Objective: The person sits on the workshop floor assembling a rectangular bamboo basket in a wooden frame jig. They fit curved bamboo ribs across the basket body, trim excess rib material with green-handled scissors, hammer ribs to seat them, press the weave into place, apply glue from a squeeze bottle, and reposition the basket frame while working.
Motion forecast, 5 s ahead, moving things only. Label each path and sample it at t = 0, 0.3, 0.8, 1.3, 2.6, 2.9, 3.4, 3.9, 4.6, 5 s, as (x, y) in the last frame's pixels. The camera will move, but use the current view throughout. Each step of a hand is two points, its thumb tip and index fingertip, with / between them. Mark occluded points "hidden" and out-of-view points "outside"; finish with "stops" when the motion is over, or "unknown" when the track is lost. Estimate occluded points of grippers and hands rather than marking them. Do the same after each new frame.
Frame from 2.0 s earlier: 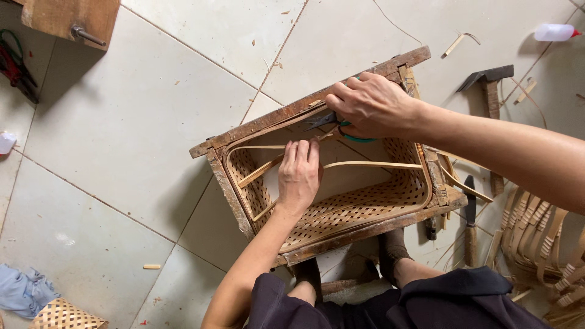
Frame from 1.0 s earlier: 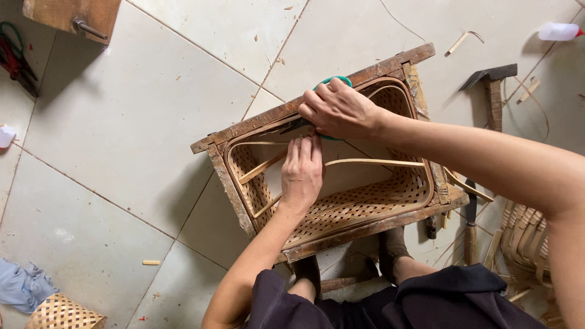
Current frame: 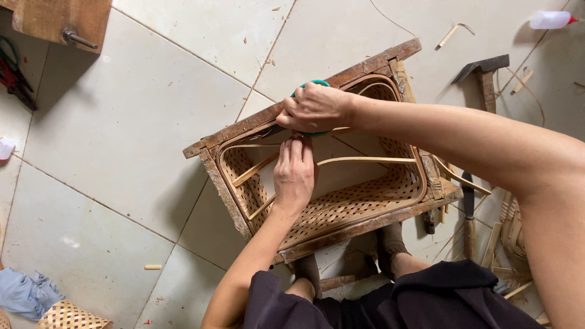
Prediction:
green-handled scissors: (289, 124) (289, 130) (478, 56) (469, 91) (480, 90) stops
short curved bamboo rib: hidden hidden (485, 160) (485, 160) (485, 160) (485, 160) (486, 168) (528, 70) (395, 169) (388, 173)
thin bamboo rim strip: (285, 144) (285, 144) (294, 135) (295, 131) (297, 124) (298, 125) (292, 129) (292, 129) (292, 129) (310, 115)
left hand: (306, 156)/(303, 140) (304, 156)/(303, 139) (300, 155)/(302, 128) (294, 150)/(296, 127) (307, 124)/(302, 127) (308, 125)/(303, 130) (366, 247)/(358, 222) (368, 239)/(363, 219) (346, 157)/(350, 152) (327, 111)/(326, 104)
right hand: (290, 118)/(295, 107) (290, 124)/(301, 112) (461, 53)/(482, 44) (459, 96)/(481, 82) (385, 91)/(383, 85) (384, 91)/(382, 86) (424, 153)/(433, 144) (510, 75)/(502, 74) (357, 104)/(360, 114) (349, 111)/(354, 114)

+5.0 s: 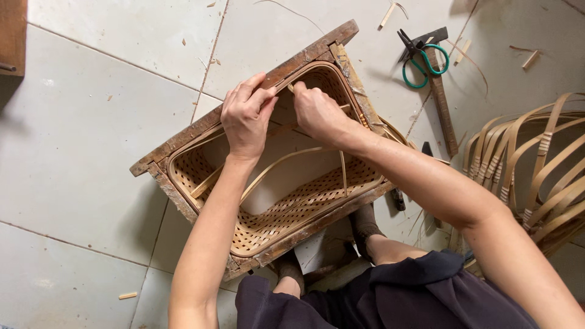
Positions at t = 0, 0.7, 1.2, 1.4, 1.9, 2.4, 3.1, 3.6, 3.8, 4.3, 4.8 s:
short curved bamboo rib: (340, 151) (324, 127) stops
short curved bamboo rib: hidden (385, 126) (425, 123) (329, 153) (318, 158) (318, 160) (305, 139) stops
short curved bamboo rib: hidden hidden hidden hidden hidden hidden hidden hidden (405, 85) (292, 168) (298, 163)
thin bamboo rim strip: (261, 105) (243, 122) (243, 122) (243, 122) (243, 122) (250, 110) (237, 117) (237, 117) (237, 117) (237, 117) (241, 110)
left hand: (276, 98)/(273, 91) (324, 236)/(313, 215) (321, 232)/(312, 216) (321, 232)/(313, 216) (296, 181)/(290, 172) (255, 108)/(250, 103) (296, 235)/(287, 219) (303, 238)/(294, 221) (305, 234)/(296, 217) (304, 235)/(295, 218) (251, 129)/(242, 114)
right hand: (299, 96)/(305, 99) (385, 137)/(391, 133) (425, 54)/(404, 58) (304, 93)/(293, 92) (289, 105)/(290, 104) (294, 113)/(293, 110) (389, 120)/(397, 112) (385, 107)/(381, 102) (399, 72)/(403, 72) (263, 97)/(260, 103) (264, 109)/(273, 113)

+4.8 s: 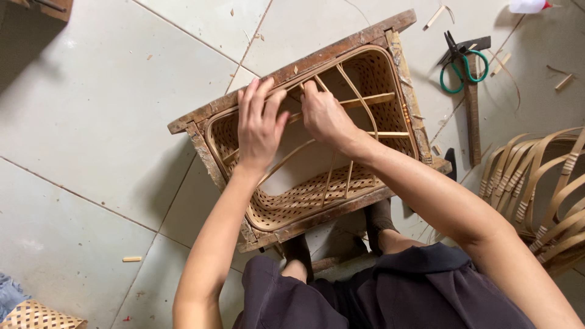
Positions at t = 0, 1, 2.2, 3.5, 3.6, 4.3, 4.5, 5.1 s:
green-handled scissors: (460, 62) (460, 62) (460, 62) (460, 62) (460, 62) (460, 4) outside (448, 35)
wooden-handled hammer: (472, 99) (472, 99) (472, 99) (472, 99) (472, 99) (473, 67) (442, 40) (504, 64)
short curved bamboo rib: (331, 151) (324, 135) stops
short curved bamboo rib: hidden (415, 124) (290, 162) (290, 151) stops
thin bamboo rim strip: (282, 91) (280, 96) (265, 96) (277, 87) hidden hidden hidden hidden
left hand: (285, 113)/(281, 95) (240, 119)/(250, 110) (246, 106)/(242, 105) (214, 122)/(158, 111) (213, 126)/(166, 131) (213, 119)/(190, 112) (213, 120)/(192, 111) (212, 124)/(189, 116)
right hand: (303, 95)/(310, 100) (414, 132)/(414, 119) (271, 100)/(267, 109) (431, 60)/(428, 50) (447, 72)/(464, 60) (458, 73)/(475, 59) (432, 52)/(439, 40) (514, 55)/(481, 61)

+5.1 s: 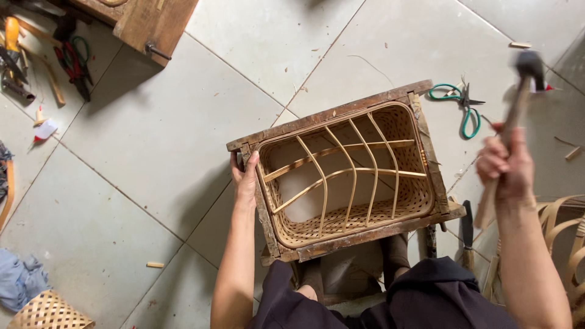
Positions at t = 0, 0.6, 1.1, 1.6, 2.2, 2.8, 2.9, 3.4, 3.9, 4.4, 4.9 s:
woven bamboo basket in wooden frame jig: (346, 175) (347, 173) (344, 173) (342, 178) (336, 181) (335, 182) (335, 182) (335, 187) (334, 191) (341, 162) (326, 179)
wooden-handled hammer: (509, 133) (296, 161) (332, 141) (428, 132) (465, 167) (465, 236) (460, 244) (471, 183) (471, 201) stops
left hand: (256, 155)/(236, 147) (259, 154)/(236, 147) (258, 153)/(237, 146) (256, 157)/(234, 150) (253, 160)/(225, 156) (249, 161)/(225, 157) (247, 164)/(227, 158) (250, 208)/(243, 189) (244, 205)/(242, 193) (221, 201)/(214, 190) (252, 204)/(243, 190)
right hand: (521, 128)/(492, 129) (321, 174)/(304, 152) (353, 165)/(339, 139) (430, 157)/(436, 125) (457, 189)/(475, 165) (470, 256)/(477, 234) (467, 266)/(469, 242) (464, 197)/(480, 180) (427, 174)/(432, 174) (443, 139)/(450, 130) (437, 164)/(437, 151)

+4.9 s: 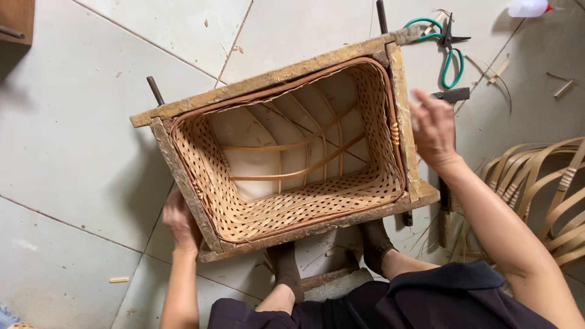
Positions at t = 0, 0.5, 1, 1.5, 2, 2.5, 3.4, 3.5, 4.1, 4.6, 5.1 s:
woven bamboo basket in wooden frame jig: (288, 151) (288, 147) (282, 149) (280, 151) (288, 150) (289, 152) (289, 147) (285, 149) (289, 143) (299, 144) (299, 147)
wooden-handled hammer: (445, 137) (470, 137) (452, 162) (387, 183) (408, 198) (367, 208) (283, 201) (282, 206) (294, 151) (467, 80) (456, 122)
left hand: (206, 195)/(191, 182) (200, 163)/(169, 151) (201, 156)/(166, 146) (200, 164)/(169, 152) (201, 170)/(169, 158) (188, 174)/(166, 160) (197, 160)/(172, 148) (195, 158)/(168, 147) (197, 158)/(172, 146) (197, 168)/(191, 152) (199, 171)/(189, 148)
right hand: (415, 114)/(414, 99) (451, 102)/(461, 94) (448, 193)/(449, 184) (358, 198)/(365, 186) (365, 194)/(372, 194) (342, 228)/(335, 211) (248, 208)/(258, 210) (249, 216)/(258, 215) (257, 163)/(260, 159) (457, 77)/(465, 71) (393, 120)/(396, 108)

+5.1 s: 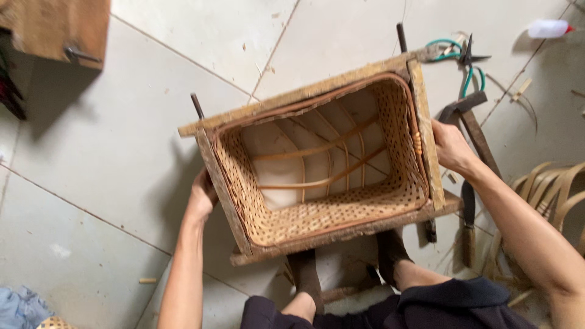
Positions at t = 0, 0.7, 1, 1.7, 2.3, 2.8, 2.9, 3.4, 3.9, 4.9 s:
woven bamboo basket in wooden frame jig: (322, 160) (289, 147) (296, 157) (294, 161) (294, 161) (294, 161) (294, 161) (264, 155) (99, 217) (35, 195)
wooden-handled hammer: (476, 135) (476, 135) (476, 135) (476, 135) (476, 135) (476, 135) (476, 135) (476, 135) (470, 129) (460, 69)
left hand: (228, 182)/(220, 161) (192, 213)/(181, 202) (215, 205)/(204, 192) (211, 180)/(175, 153) (313, 229)/(315, 208) (345, 236)/(356, 213) (380, 208)/(390, 181) (390, 136)/(363, 125) (185, 176)/(160, 168) (94, 204)/(29, 206)
right hand: (413, 137)/(416, 126) (396, 139)/(391, 117) (392, 127)/(386, 110) (417, 138)/(418, 121) (417, 161)/(417, 149) (417, 170)/(407, 167) (418, 167)/(408, 165) (423, 162)/(419, 154) (468, 146)/(484, 133) (449, 112)/(453, 127)

